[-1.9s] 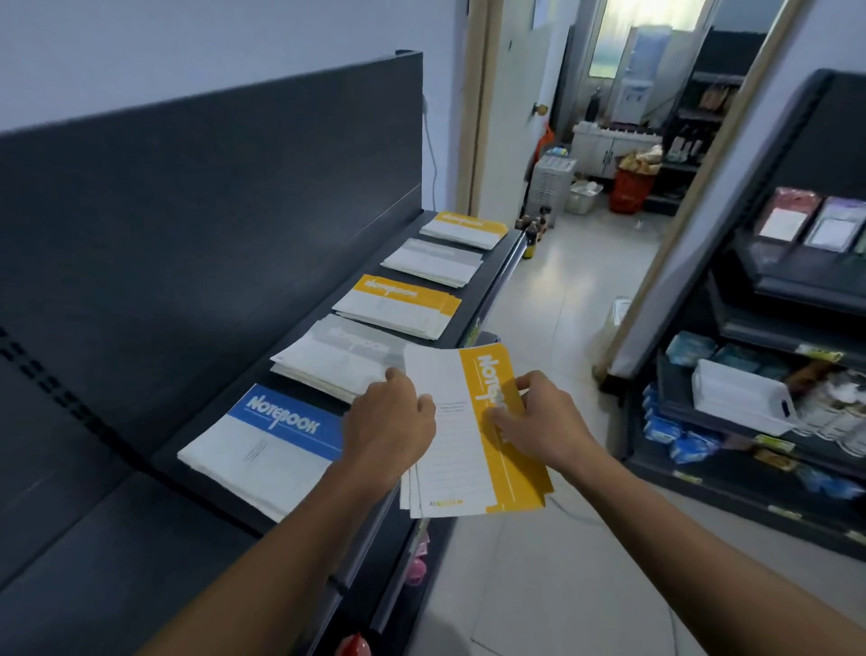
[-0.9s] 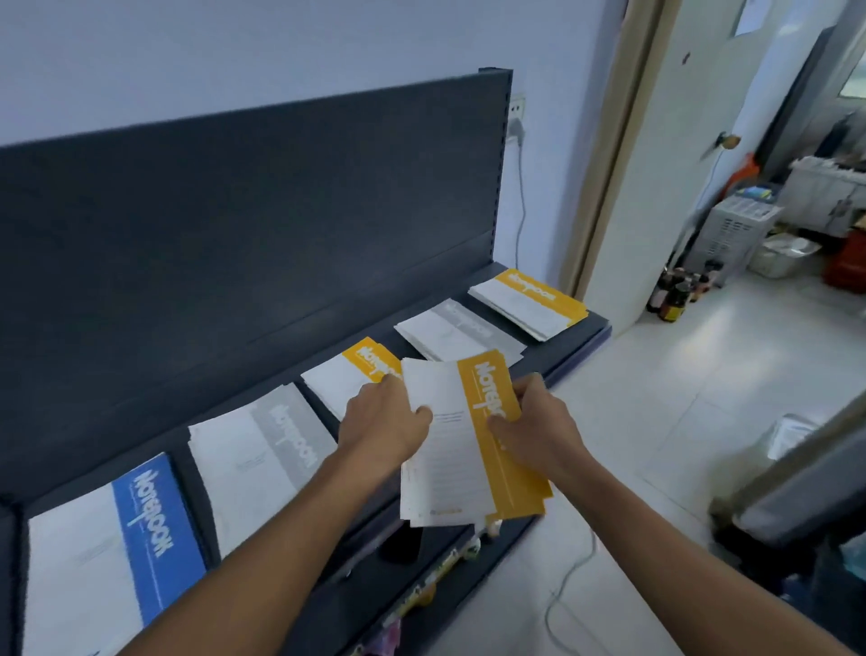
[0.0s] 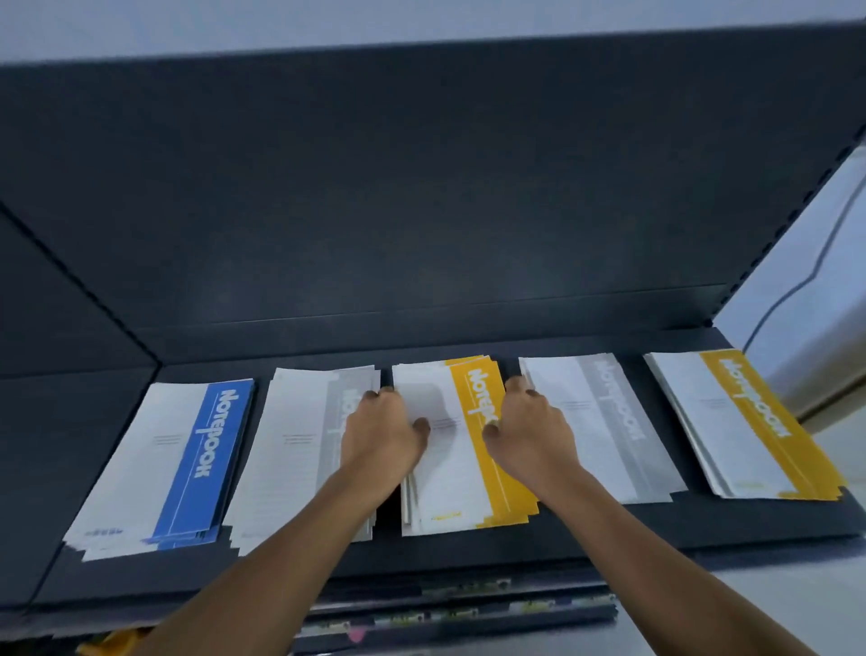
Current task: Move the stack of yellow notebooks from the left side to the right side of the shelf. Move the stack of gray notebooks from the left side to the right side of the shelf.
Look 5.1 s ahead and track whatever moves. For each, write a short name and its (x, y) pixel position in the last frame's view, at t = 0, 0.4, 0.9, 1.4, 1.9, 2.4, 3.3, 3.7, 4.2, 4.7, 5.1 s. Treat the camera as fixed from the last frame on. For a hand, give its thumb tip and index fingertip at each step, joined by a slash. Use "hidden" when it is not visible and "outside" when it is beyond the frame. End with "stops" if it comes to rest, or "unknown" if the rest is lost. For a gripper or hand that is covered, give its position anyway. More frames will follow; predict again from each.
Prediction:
left hand: (420, 412)/(397, 411) (397, 412)/(385, 402) (189, 465)/(195, 454) outside outside outside outside outside outside outside outside
right hand: (496, 419)/(508, 404) (488, 404)/(499, 383) (248, 435)/(248, 409) outside outside outside outside outside outside outside outside

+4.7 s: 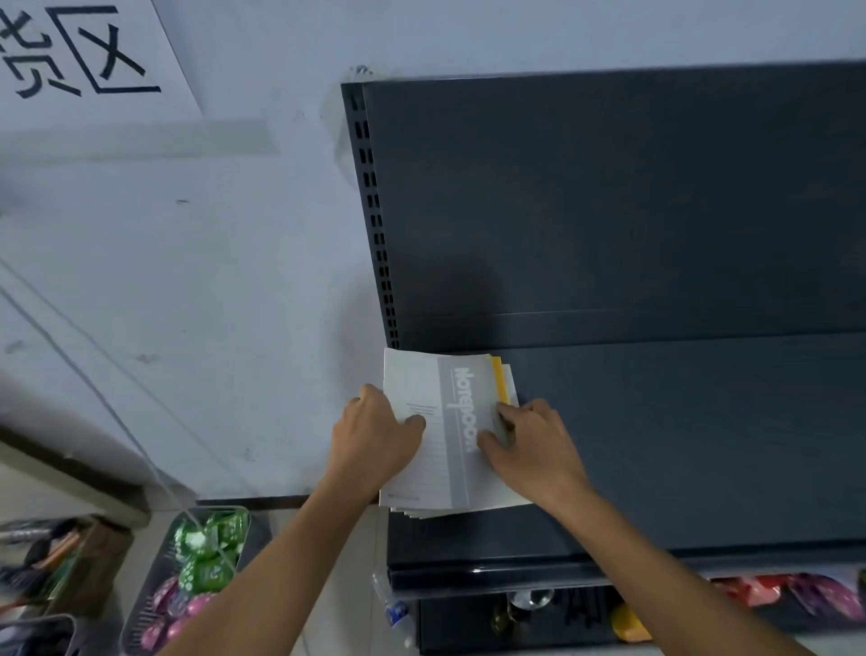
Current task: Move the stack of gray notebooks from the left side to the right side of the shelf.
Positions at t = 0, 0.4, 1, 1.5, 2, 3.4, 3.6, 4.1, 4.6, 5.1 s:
stack of gray notebooks: (444, 431) (438, 434) (413, 423) (501, 403) (715, 442) outside outside outside outside outside
left hand: (411, 410)/(386, 408) (403, 405)/(379, 410) (372, 391)/(358, 389) (465, 364)/(444, 349) (672, 390)/(638, 370) outside outside outside outside outside
right hand: (483, 428)/(495, 424) (476, 423)/(491, 414) (480, 424)/(484, 426) (525, 390)/(545, 398) (759, 432)/(791, 428) outside outside outside outside outside

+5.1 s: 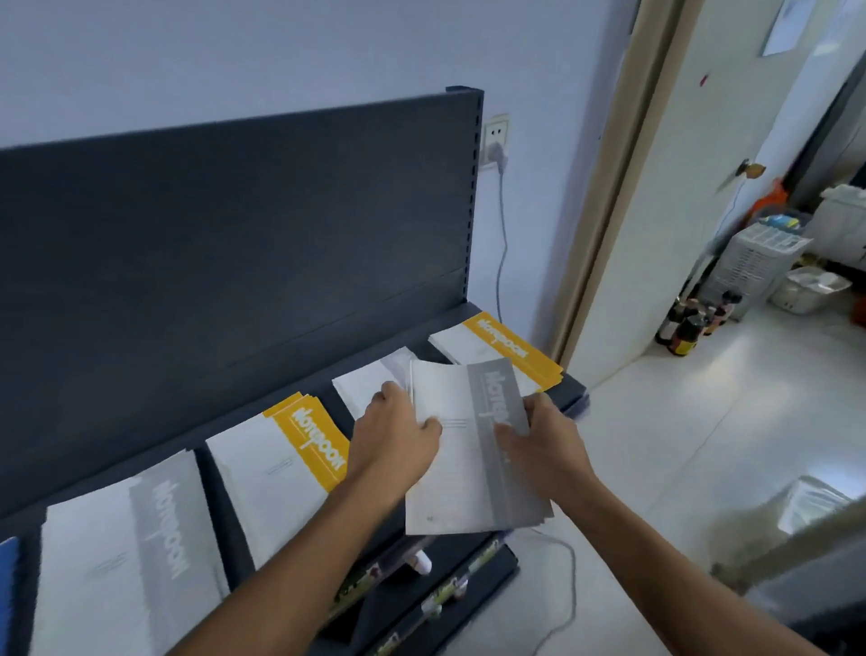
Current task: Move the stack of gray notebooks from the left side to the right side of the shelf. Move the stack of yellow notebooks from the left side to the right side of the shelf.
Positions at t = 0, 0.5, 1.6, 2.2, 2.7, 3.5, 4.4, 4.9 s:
stack of gray notebooks: (472, 445) (435, 397) (412, 406) (406, 400) stops
left hand: (430, 412)/(404, 405) (387, 388)/(372, 389) (356, 396)/(336, 392) (66, 565)/(60, 550) outside unknown
right hand: (504, 422)/(513, 410) (455, 365)/(451, 349) (432, 359)/(440, 355) (166, 491)/(153, 484) outside unknown

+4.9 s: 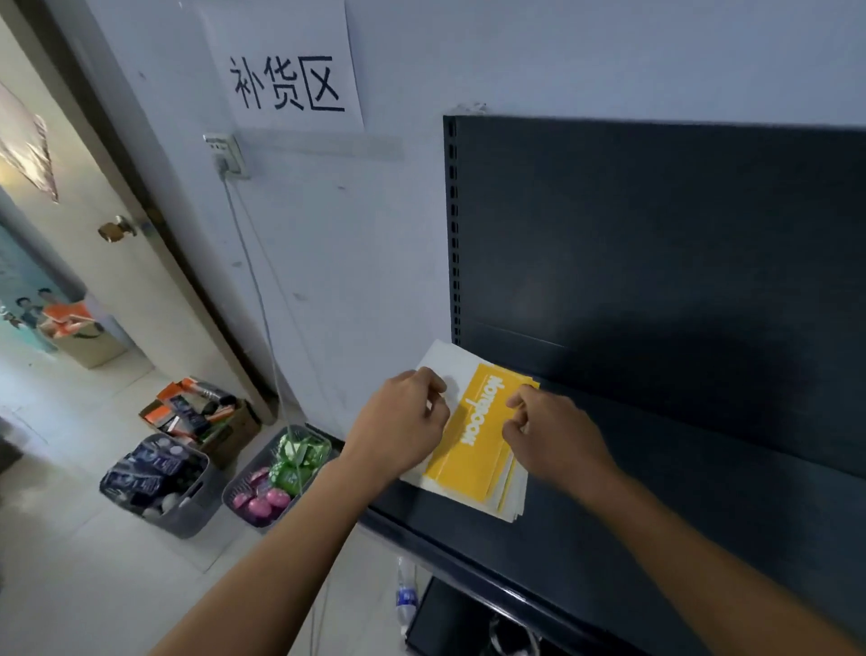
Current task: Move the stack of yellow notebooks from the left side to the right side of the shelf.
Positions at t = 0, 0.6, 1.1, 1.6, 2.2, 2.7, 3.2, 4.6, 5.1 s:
stack of yellow notebooks: (460, 426) (456, 423) (455, 426) (443, 423) (442, 409) (565, 456) outside hidden hidden
left hand: (440, 394)/(443, 384) (441, 381)/(416, 356) (435, 392)/(417, 380) (415, 389)/(401, 380) (416, 364)/(418, 367) (552, 417)/(515, 388) (855, 571)/(794, 530) unknown
right hand: (508, 415)/(506, 403) (510, 422)/(520, 431) (481, 432)/(499, 438) (477, 429)/(493, 429) (476, 391)/(490, 409) (600, 458)/(616, 453) outside unknown

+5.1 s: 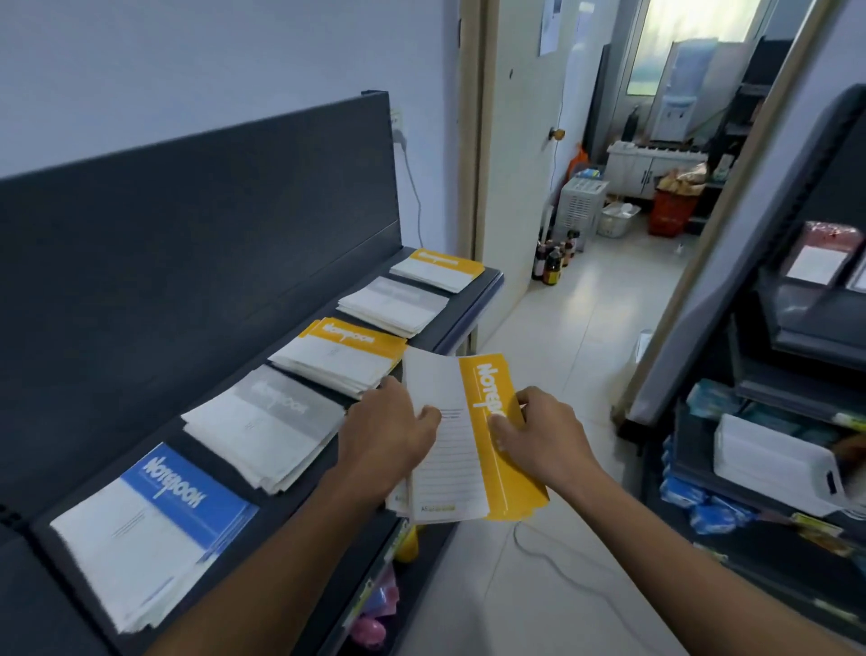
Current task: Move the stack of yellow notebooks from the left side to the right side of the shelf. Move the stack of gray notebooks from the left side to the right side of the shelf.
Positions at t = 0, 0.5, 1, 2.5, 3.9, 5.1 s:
stack of yellow notebooks: (467, 436) (525, 327) (499, 274) (450, 264) hidden hidden
left hand: (431, 401)/(398, 398) (498, 300)/(473, 301) (474, 257)/(456, 260) (425, 260)/(412, 261) outside unknown
right hand: (493, 409)/(511, 397) (545, 309)/(555, 308) (513, 256)/(518, 256) (450, 248)/(447, 248) (150, 618)/(106, 633) unknown

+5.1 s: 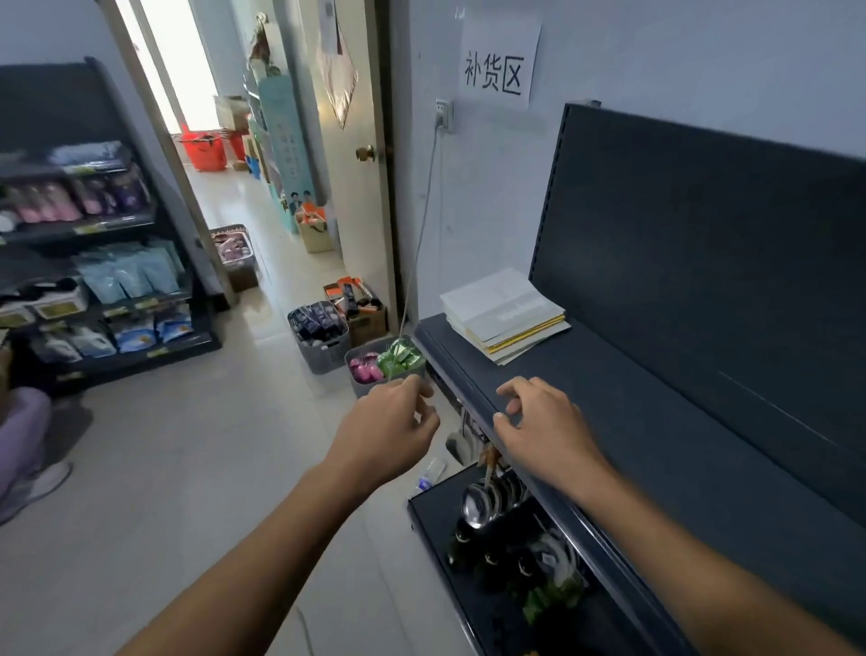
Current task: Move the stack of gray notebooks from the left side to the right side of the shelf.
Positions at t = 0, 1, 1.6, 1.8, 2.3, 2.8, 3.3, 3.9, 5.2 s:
stack of gray notebooks: (501, 306) (501, 306) (494, 302) (492, 301) (481, 291) (484, 299) (481, 297) (501, 302) outside
left hand: (433, 403)/(431, 394) (491, 281)/(496, 280) (493, 289)/(487, 283) (491, 288)/(482, 286) (478, 280)/(469, 277) (478, 283)/(475, 279) (478, 284)/(476, 279) (506, 281)/(506, 275) outside
right hand: (493, 410)/(495, 392) (521, 303)/(527, 298) (514, 315)/(516, 326) (512, 315)/(511, 324) (500, 312)/(505, 315) (510, 317)/(525, 323) (505, 319)/(504, 326) (529, 309)/(538, 315) outside

